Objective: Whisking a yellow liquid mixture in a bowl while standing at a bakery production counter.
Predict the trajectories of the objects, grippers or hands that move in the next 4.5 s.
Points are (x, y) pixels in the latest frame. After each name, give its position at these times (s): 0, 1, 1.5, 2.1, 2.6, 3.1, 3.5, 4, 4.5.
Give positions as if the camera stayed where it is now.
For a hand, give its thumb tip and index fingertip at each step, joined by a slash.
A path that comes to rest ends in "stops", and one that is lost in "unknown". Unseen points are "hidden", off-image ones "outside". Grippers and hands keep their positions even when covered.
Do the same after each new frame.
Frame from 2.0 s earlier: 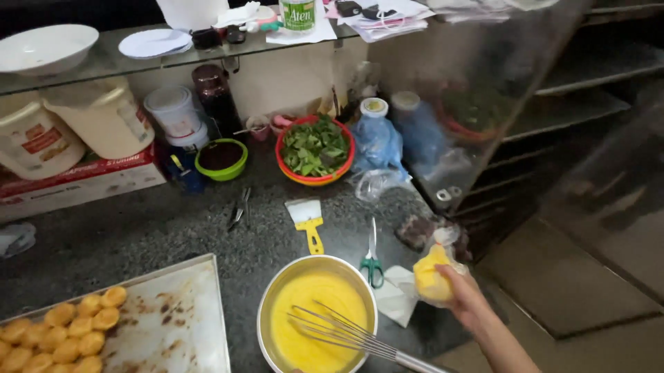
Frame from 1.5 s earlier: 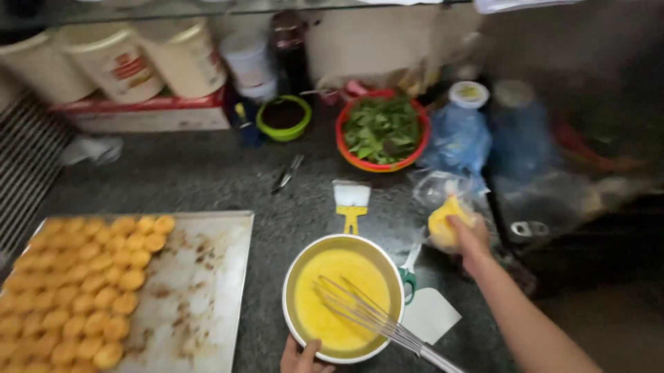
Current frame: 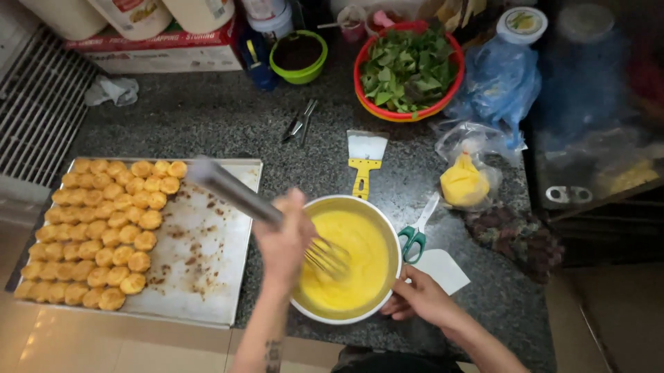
large metal whisk: (282, 223) (284, 224) (285, 223) (276, 234) (259, 216) (273, 209) (282, 228) (264, 218) (277, 223)
metal mixing bowl of yellow mixture: (340, 259) (334, 259) (345, 252) (355, 244) (339, 253) (335, 260) (334, 259) (334, 258) (329, 259)
left hand: (297, 193)/(298, 224) (297, 193)/(295, 219) (291, 186)/(291, 218) (282, 205)/(284, 216) (275, 189)/(284, 217) (289, 185)/(290, 213) (299, 197)/(296, 225) (285, 194)/(286, 222) (296, 196)/(292, 222)

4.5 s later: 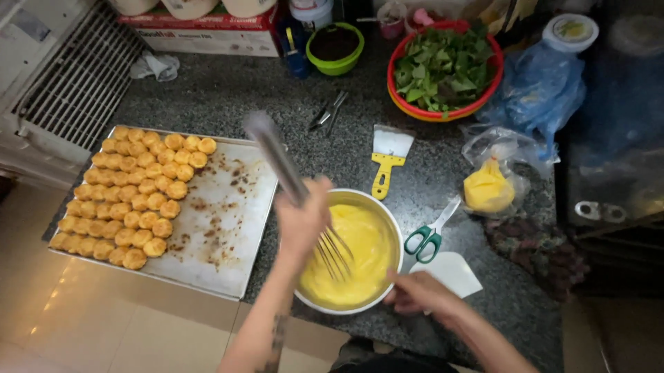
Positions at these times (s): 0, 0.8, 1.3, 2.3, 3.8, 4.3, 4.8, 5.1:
large metal whisk: (302, 202) (310, 208) (285, 196) (308, 211) (291, 202) (299, 202) (308, 217) (308, 219)
left hand: (322, 178)/(316, 203) (323, 188)/(316, 189) (302, 173)/(305, 194) (324, 186)/(319, 208) (308, 179)/(309, 205) (319, 180)/(314, 202) (321, 194)/(319, 209) (323, 194)/(317, 215)
right hand: (390, 268)/(385, 293) (382, 277)/(375, 298) (376, 283)/(366, 301) (386, 275)/(383, 293) (386, 279)/(383, 301) (394, 266)/(393, 287) (391, 274)/(389, 292) (394, 268)/(391, 283)

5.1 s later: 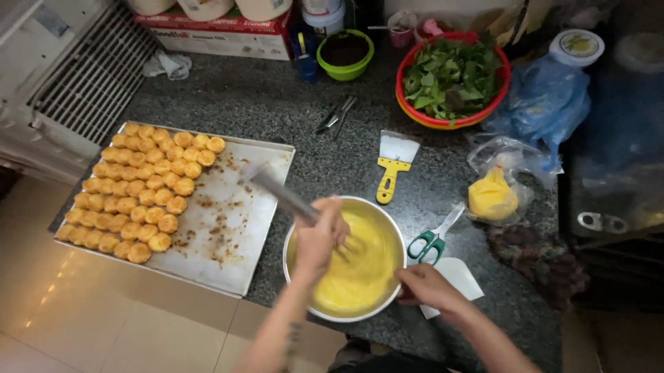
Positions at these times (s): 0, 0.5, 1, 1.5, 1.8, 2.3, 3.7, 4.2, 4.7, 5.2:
large metal whisk: (313, 218) (287, 197) (311, 213) (309, 220) (306, 219) (286, 195) (319, 216) (291, 198) (308, 202) (315, 214)
left hand: (330, 194)/(323, 214) (305, 179)/(307, 199) (337, 191)/(327, 220) (329, 196)/(321, 219) (327, 195)/(321, 218) (309, 175)/(302, 200) (334, 197)/(332, 202) (311, 177)/(317, 188) (330, 180)/(325, 203) (333, 194)/(328, 216)
right hand: (395, 271)/(392, 286) (392, 276)/(387, 295) (388, 276)/(384, 296) (393, 274)/(386, 289) (390, 271)/(392, 296) (391, 268)/(393, 288) (388, 281)/(381, 301) (392, 275)/(388, 294) (391, 282)/(387, 296) (389, 281)/(384, 301)

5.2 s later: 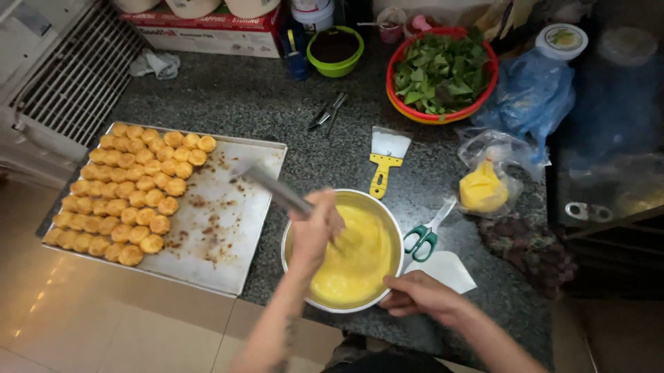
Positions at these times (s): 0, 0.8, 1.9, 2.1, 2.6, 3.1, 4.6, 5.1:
large metal whisk: (308, 210) (286, 193) (300, 198) (316, 211) (287, 193) (312, 205) (308, 215) (331, 213)
left hand: (325, 190)/(322, 212) (303, 171)/(306, 192) (320, 178)/(318, 195) (333, 189)/(327, 200) (309, 172)/(311, 194) (336, 183)/(327, 205) (327, 190)/(325, 218) (352, 193)/(350, 216)
right hand: (384, 276)/(379, 296) (392, 264)/(387, 283) (389, 265)/(384, 281) (389, 268)/(383, 285) (387, 270)/(381, 287) (387, 274)/(380, 291) (395, 261)/(391, 279) (394, 263)/(390, 279)

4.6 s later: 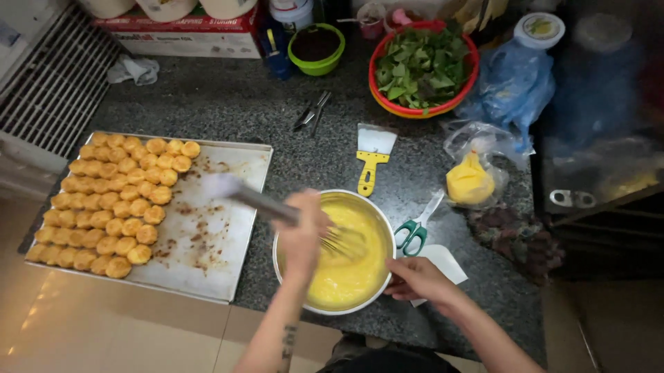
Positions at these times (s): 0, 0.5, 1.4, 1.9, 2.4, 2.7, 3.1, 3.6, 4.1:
large metal whisk: (294, 218) (316, 214) (297, 214) (312, 217) (261, 206) (252, 211) (256, 213) (263, 220) (264, 223)
metal mixing bowl of yellow mixture: (335, 252) (334, 253) (337, 243) (333, 241) (335, 237) (336, 237) stops
left hand: (312, 191)/(311, 219) (337, 193)/(336, 217) (326, 185)/(321, 221) (325, 189)/(327, 220) (281, 171)/(283, 212) (266, 179)/(271, 214) (273, 182)/(268, 217) (282, 189)/(279, 226) (282, 190)/(281, 228)
right hand: (385, 258)/(382, 276) (384, 260)/(381, 276) (374, 267)/(373, 286) (372, 264)/(372, 283) (375, 260)/(371, 276) (376, 262)/(370, 277) (369, 266)/(360, 280) (367, 267)/(357, 288) (367, 268)/(354, 288)

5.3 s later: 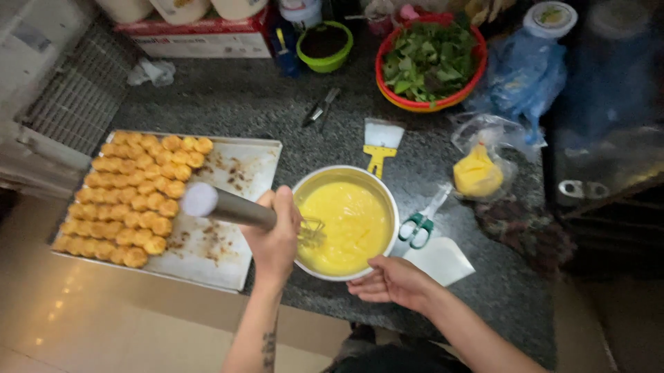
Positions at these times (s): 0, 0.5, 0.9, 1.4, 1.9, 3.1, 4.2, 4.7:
large metal whisk: (269, 220) (275, 224) (396, 285) (391, 274) (400, 277) (404, 270) (389, 263) (386, 270)
left hand: (281, 184)/(283, 222) (293, 191)/(291, 226) (428, 293)/(407, 303) (331, 271)/(335, 254) (344, 244)/(351, 243) (334, 206)/(338, 218) (359, 238)/(367, 242) (333, 205)/(337, 214)
right hand: (366, 259)/(350, 279) (365, 257)/(348, 281) (387, 243)/(387, 259) (387, 240)/(377, 258) (381, 250)/(386, 257) (388, 274)/(394, 247) (378, 250)/(373, 244) (381, 264)/(375, 266)

